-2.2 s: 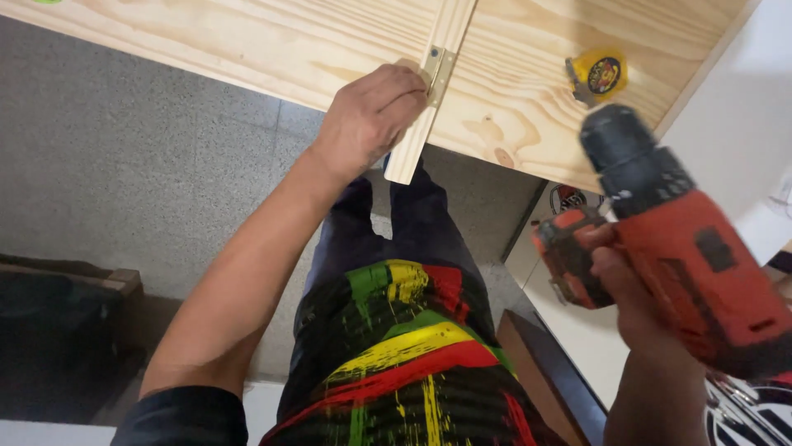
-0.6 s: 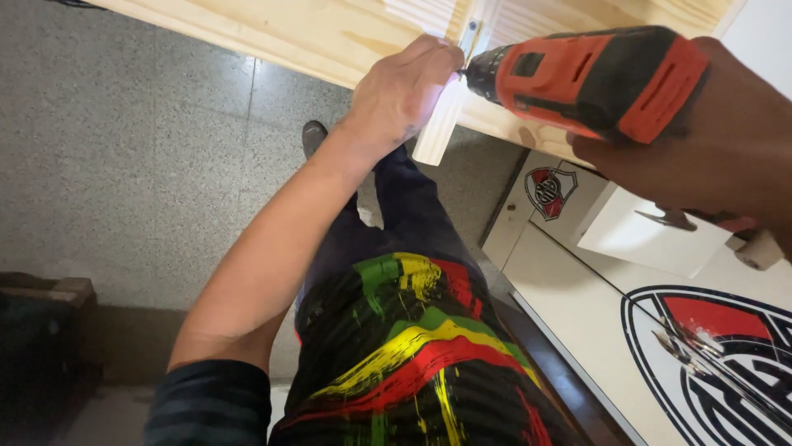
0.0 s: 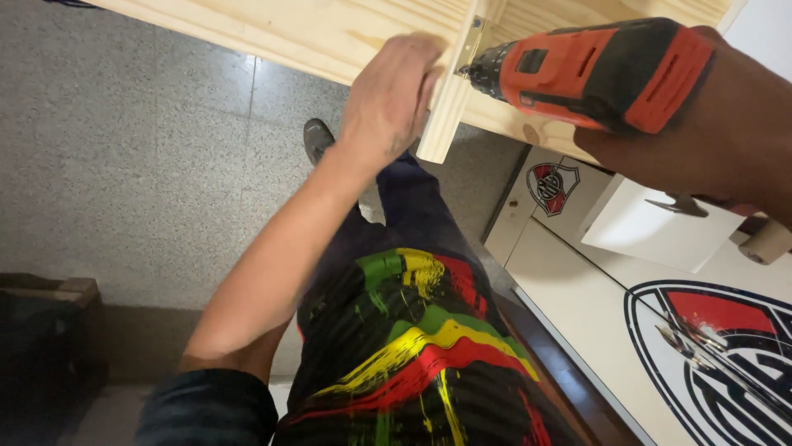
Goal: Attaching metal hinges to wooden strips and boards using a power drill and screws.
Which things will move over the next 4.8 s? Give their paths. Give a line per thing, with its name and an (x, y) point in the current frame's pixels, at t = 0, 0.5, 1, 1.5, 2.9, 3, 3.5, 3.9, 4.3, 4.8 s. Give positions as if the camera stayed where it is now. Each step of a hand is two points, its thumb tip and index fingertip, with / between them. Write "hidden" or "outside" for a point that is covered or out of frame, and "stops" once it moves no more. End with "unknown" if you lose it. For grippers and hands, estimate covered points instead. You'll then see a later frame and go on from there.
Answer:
red and black cordless drill: hidden hidden (586, 90) (589, 91) (577, 93) (578, 94) (562, 86) outside outside outside
wooden strip with hinges: (455, 77) (471, 52) (465, 58) (464, 57) (465, 52) (465, 55) (483, 13) outside outside outside
left hand: (438, 76)/(440, 56) (466, 106)/(454, 87) (466, 100)/(450, 83) (467, 101)/(454, 76) (456, 93)/(448, 81) (450, 88)/(446, 94) (455, 91)/(445, 93) (498, 82)/(465, 71) (499, 50)/(490, 20) (486, 48)/(471, 39)

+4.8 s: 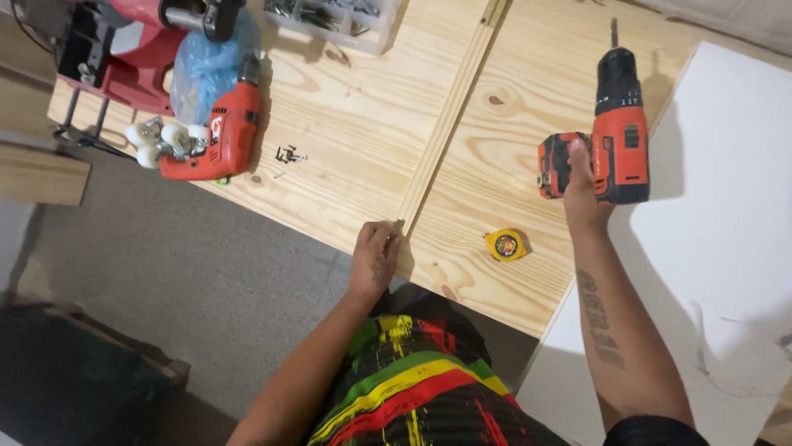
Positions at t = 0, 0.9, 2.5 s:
wooden strip with hinges: (448, 118) (421, 165) (400, 186)
left hand: (400, 236)/(395, 231) (369, 301)/(360, 279) (346, 309)/(343, 290)
right hand: (576, 140)/(583, 142) (445, 111)/(470, 100) (450, 105)/(457, 100)

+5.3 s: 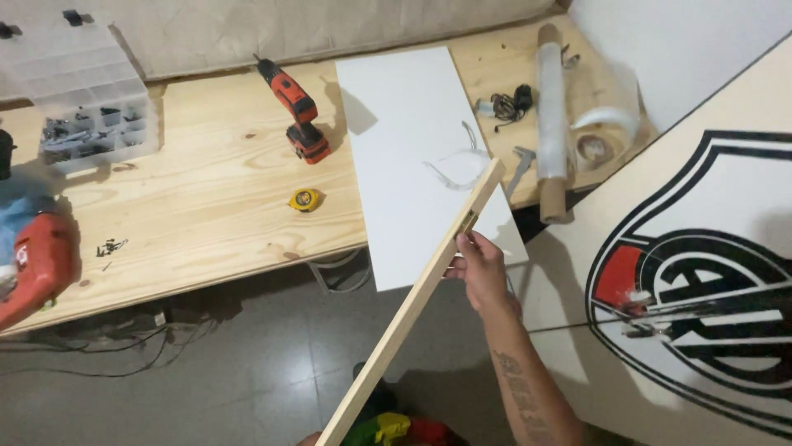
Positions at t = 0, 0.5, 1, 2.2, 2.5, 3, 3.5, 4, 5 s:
wooden strip with hinges: (412, 304) (395, 246) (375, 195) (364, 187) (362, 184) (360, 182) (354, 179) (381, 146) (169, 259)
yellow tape measure: (304, 199) (304, 199) (304, 199) (304, 199) (304, 199) (304, 199) (304, 199) (304, 199) (284, 206)
right hand: (462, 237)/(458, 232) (426, 163)/(428, 168) (369, 130)/(369, 132) (356, 114)/(347, 107) (346, 101)/(346, 101) (342, 106)/(345, 105) (343, 103)/(346, 104) (389, 71)/(390, 76) (274, 209)/(271, 198)

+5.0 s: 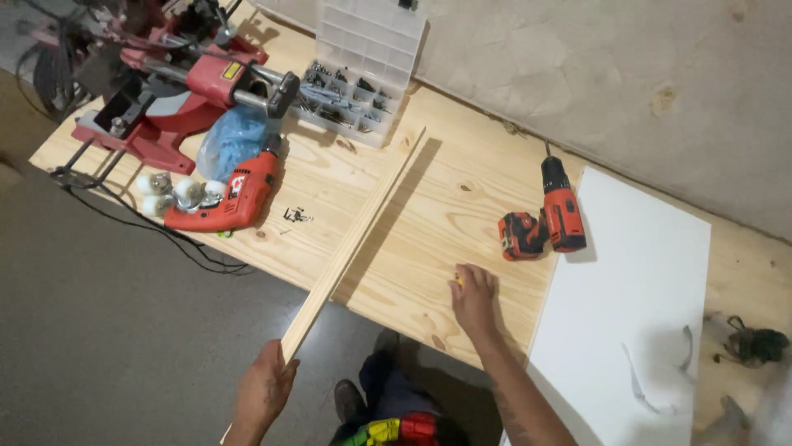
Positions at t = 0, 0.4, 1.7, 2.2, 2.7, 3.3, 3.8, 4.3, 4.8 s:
red and black cordless drill: (552, 217) (552, 217) (318, 127) (327, 133) stops
wooden strip with hinges: (340, 266) (345, 197) (422, 174) (391, 190) (361, 205) (356, 250) stops
yellow tape measure: (459, 280) (335, 197) (338, 203) stops
white cabinet door with handle: (625, 316) (625, 316) (625, 316) (625, 316) (625, 316) (590, 322) (580, 332) (572, 335) (524, 281)
left hand: (294, 366)/(283, 362) (294, 317)/(281, 325) (270, 296)/(289, 268) unknown
right hand: (453, 282)/(456, 268) (345, 196)/(345, 200) (325, 176)/(352, 160) (616, 386)/(657, 387) outside outside outside outside outside/(517, 400)

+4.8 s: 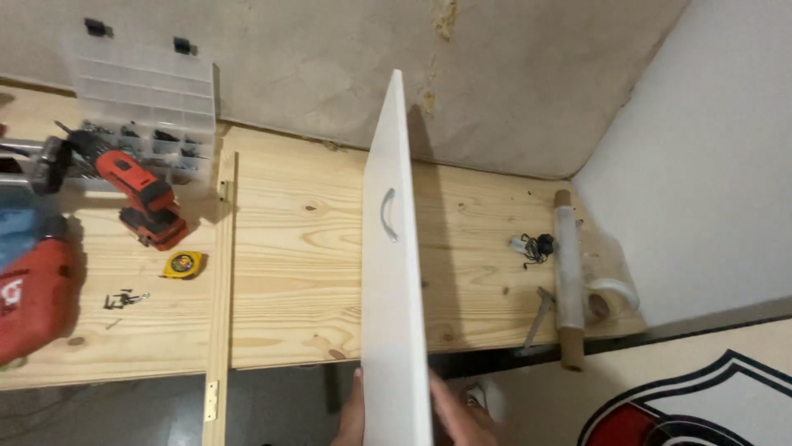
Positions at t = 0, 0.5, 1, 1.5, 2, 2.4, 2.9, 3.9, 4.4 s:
white cabinet door with handle: (394, 266) (278, 293) (336, 264) (429, 306) (428, 304) (429, 307) (427, 299) (381, 255) (390, 279)
left hand: (358, 369)/(378, 391) (333, 387)/(363, 406) (351, 373)/(381, 389) (339, 376)/(359, 396) (337, 374)/(359, 398) (341, 373)/(330, 390) (381, 397)/(370, 387) (429, 321)/(393, 324) (473, 393)/(462, 360)
right hand: (405, 426)/(422, 356) (410, 384)/(416, 339) (435, 397)/(419, 342) (476, 373)/(480, 336) (491, 358)/(491, 330) (491, 352)/(511, 339) (499, 349)/(502, 340) (404, 390)/(353, 413) unknown

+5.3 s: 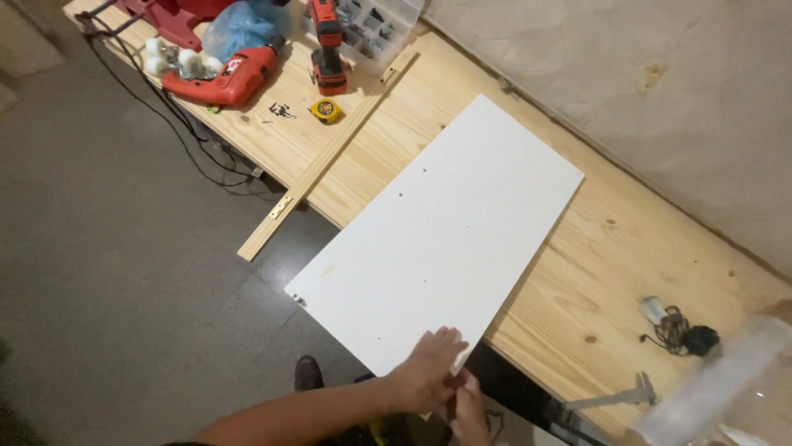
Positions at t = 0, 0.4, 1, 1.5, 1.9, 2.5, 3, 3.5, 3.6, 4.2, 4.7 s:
wooden strip with hinges: (332, 151) (332, 151) (332, 151) (332, 151) (339, 134) (348, 139) (426, 156) (438, 335) (445, 331) (483, 311) (474, 311)
white cabinet door with handle: (439, 229) (460, 224) (450, 232) (438, 204) (435, 204) (444, 205) (436, 202) stops
left hand: (456, 374)/(463, 354) (272, 281)/(267, 276) (350, 241)/(362, 250) (351, 215)/(355, 226) (319, 210)/(308, 211) (300, 220)/(290, 214) (303, 247)/(300, 259) (306, 340)/(307, 325) (303, 349)/(314, 331) (367, 383)/(360, 357) (388, 377)/(388, 358)
right hand: (448, 365)/(443, 351) (450, 344)/(442, 346) (449, 341)/(446, 352) (444, 305)/(440, 320) (443, 308)/(439, 320) (435, 353)/(431, 358) (476, 335)/(474, 335) (536, 333)/(536, 339) (534, 324)/(534, 338) (566, 286)/(554, 280) (560, 264)/(556, 262)

